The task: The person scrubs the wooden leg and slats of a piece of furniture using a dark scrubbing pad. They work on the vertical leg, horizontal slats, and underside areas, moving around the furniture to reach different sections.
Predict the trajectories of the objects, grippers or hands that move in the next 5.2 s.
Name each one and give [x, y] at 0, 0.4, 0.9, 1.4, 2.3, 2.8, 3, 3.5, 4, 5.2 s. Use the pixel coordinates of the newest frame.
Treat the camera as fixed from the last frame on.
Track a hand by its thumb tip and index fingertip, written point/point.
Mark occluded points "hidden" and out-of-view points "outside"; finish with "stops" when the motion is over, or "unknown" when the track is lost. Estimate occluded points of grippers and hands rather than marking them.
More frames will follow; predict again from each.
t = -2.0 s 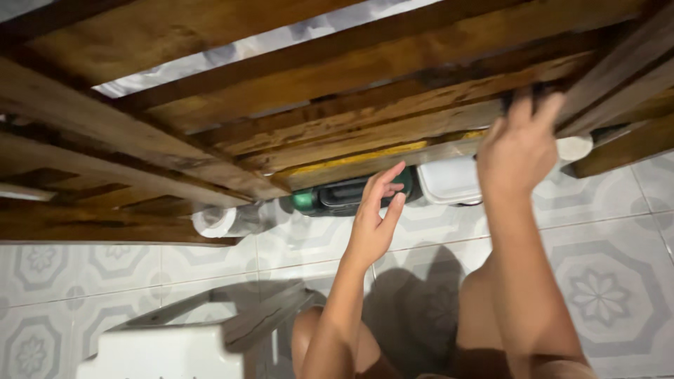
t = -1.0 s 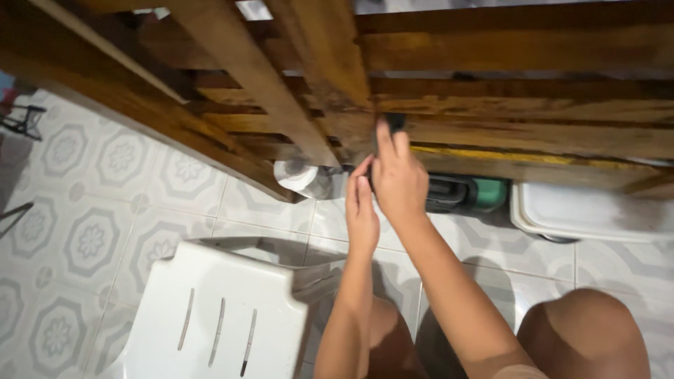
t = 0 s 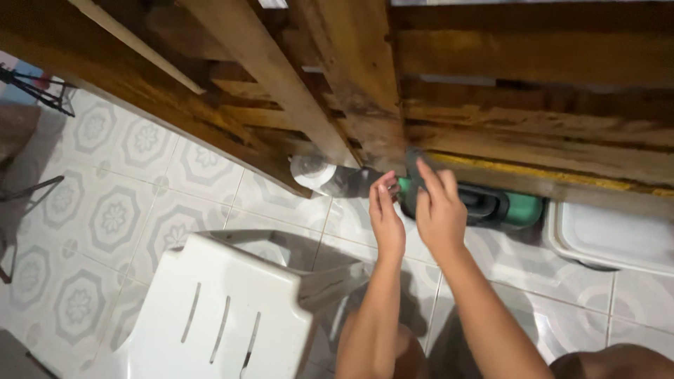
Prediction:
dark grey scrubbing pad: [414, 171] [411, 162] [441, 160] outside outside outside outside [534, 109] [430, 101] outside
left hand: [379, 185]/[392, 174] [379, 186]/[393, 172] [415, 186]/[423, 168] [562, 210]/[565, 187] outside outside [630, 204]/[630, 160] [461, 197]/[462, 154] [425, 193]/[426, 156] outside
right hand: [423, 190]/[419, 161] [413, 183]/[407, 157] [454, 181]/[438, 160] outside outside outside outside [509, 158]/[530, 115] [424, 154]/[421, 111] outside

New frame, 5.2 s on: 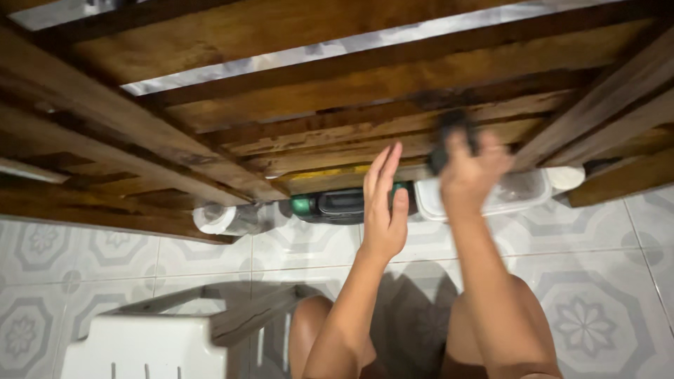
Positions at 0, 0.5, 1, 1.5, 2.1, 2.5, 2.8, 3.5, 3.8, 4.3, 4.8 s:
dark grey scrubbing pad: [451, 137] [512, 145] [537, 142] [442, 112] [283, 123] [228, 133] [239, 145] [235, 121] [375, 118] [556, 123] [546, 206]
left hand: [403, 188]/[397, 149] [443, 186]/[436, 147] [452, 181]/[445, 143] [402, 182]/[397, 146] [244, 181]/[238, 148] [215, 179]/[207, 149] [205, 182]/[199, 153] [233, 181]/[239, 151] [368, 187]/[365, 149] [555, 218]/[540, 156] [512, 244]/[515, 197]
right hand: [457, 139]/[467, 134] [516, 157]/[534, 119] [537, 156]/[561, 123] [425, 144]/[438, 113] [285, 152]/[274, 125] [238, 163]/[218, 135] [251, 158]/[228, 134] [243, 151]/[230, 114] [377, 148]/[374, 113] [544, 155]/[565, 109] [545, 210]/[584, 182]

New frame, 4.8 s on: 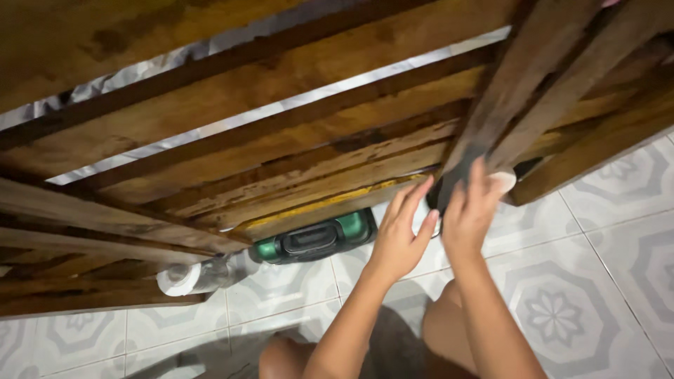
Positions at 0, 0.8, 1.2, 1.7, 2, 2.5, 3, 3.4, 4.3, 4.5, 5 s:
dark grey scrubbing pad: [459, 177] [458, 201] [445, 187] [442, 176] [409, 223] [494, 171] [574, 111] [552, 185] [463, 177] [454, 196] [455, 207]
left hand: [438, 211]/[430, 174] [398, 242]/[397, 214] [398, 243]/[401, 218] [394, 243]/[394, 218] [394, 246]/[397, 222] [465, 242]/[470, 211] [518, 224]/[517, 191] [502, 226]/[504, 194] [432, 227]/[435, 201] [438, 229]/[440, 204] [451, 232]/[453, 208]
right hand: [460, 181]/[478, 151] [455, 209]/[481, 193] [433, 202]/[446, 183] [427, 199]/[435, 179] [422, 225]/[432, 209] [471, 194]/[478, 177] [552, 158]/[575, 127] [543, 199]/[558, 167] [459, 193]/[462, 171] [450, 218]/[455, 192] [449, 226]/[454, 203]

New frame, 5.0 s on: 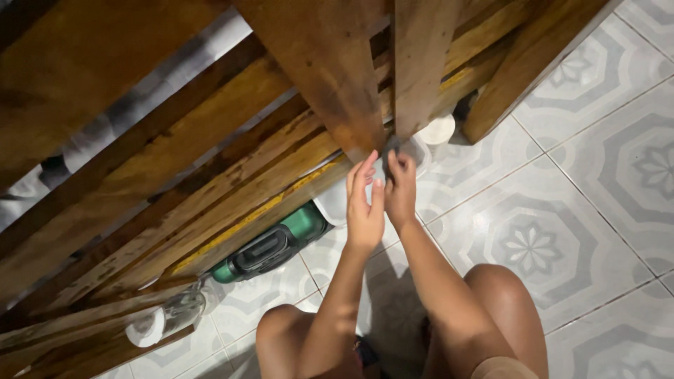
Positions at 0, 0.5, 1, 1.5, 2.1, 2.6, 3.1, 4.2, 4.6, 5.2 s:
dark grey scrubbing pad: [392, 154] [429, 103] [369, 155] [354, 149] [346, 167] [357, 158] [630, 27] outside [394, 93] [369, 186]
left hand: [378, 179]/[373, 154] [416, 171]/[425, 143] [343, 167]/[354, 138] [320, 176]/[327, 150] [315, 175]/[327, 148] [316, 171]/[327, 143] [394, 173]/[428, 132] outside [373, 163]/[355, 110] [364, 211]/[353, 193]
right hand: [392, 175]/[389, 150] [419, 125]/[427, 99] [363, 175]/[362, 155] [357, 158]/[360, 132] [348, 182]/[351, 165] [354, 164]/[364, 154] [579, 80]/[638, 23] outside [371, 121]/[368, 98] [360, 201]/[357, 183]

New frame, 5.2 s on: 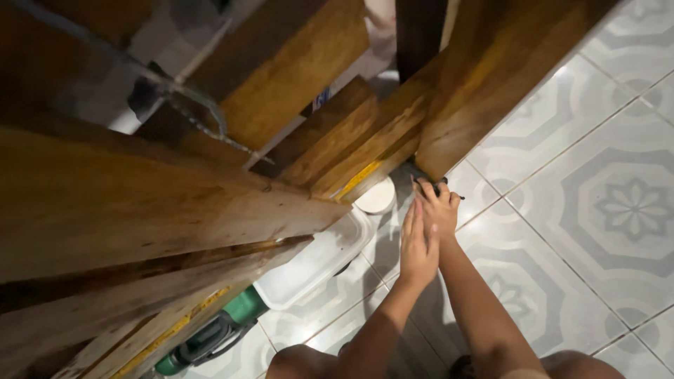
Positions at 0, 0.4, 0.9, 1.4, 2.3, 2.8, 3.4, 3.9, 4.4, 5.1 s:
dark grey scrubbing pad: [430, 185] [421, 190] [435, 181] [513, 164] [476, 160] [546, 167] hidden hidden hidden hidden
left hand: [434, 226]/[416, 199] [420, 224]/[404, 202] [431, 227]/[419, 206] [469, 204]/[465, 183] [461, 196]/[457, 171] [527, 210]/[527, 180] unknown
right hand: [417, 203]/[414, 181] [407, 205]/[411, 188] [436, 188]/[446, 175] [507, 169]/[514, 147] [467, 170]/[480, 152] [545, 176]/[548, 149] unknown

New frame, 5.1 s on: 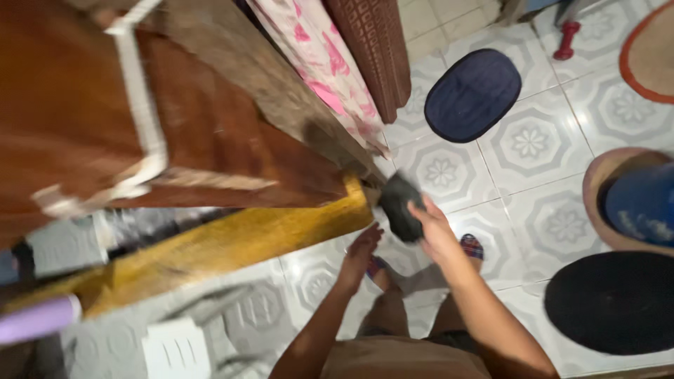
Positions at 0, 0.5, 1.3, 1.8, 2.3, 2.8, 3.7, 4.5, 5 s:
dark grey scrubbing pad: [401, 206] [357, 217] [360, 217] [377, 206] [387, 216] [391, 214] [405, 214] [404, 198] [400, 197]
left hand: [365, 241]/[373, 229] [353, 261]/[357, 251] [358, 252]/[355, 241] [372, 235]/[373, 229] [381, 229]/[379, 224] [385, 234]/[382, 227] [390, 231]/[385, 224] [400, 228]/[399, 220] [402, 223]/[402, 214]
right hand: [413, 207]/[412, 195] [367, 237]/[363, 225] [366, 232]/[361, 218] [381, 221]/[378, 208] [390, 217]/[389, 208] [391, 215]/[389, 211] [407, 210]/[404, 199] [411, 201]/[409, 193] [411, 196]/[407, 186]

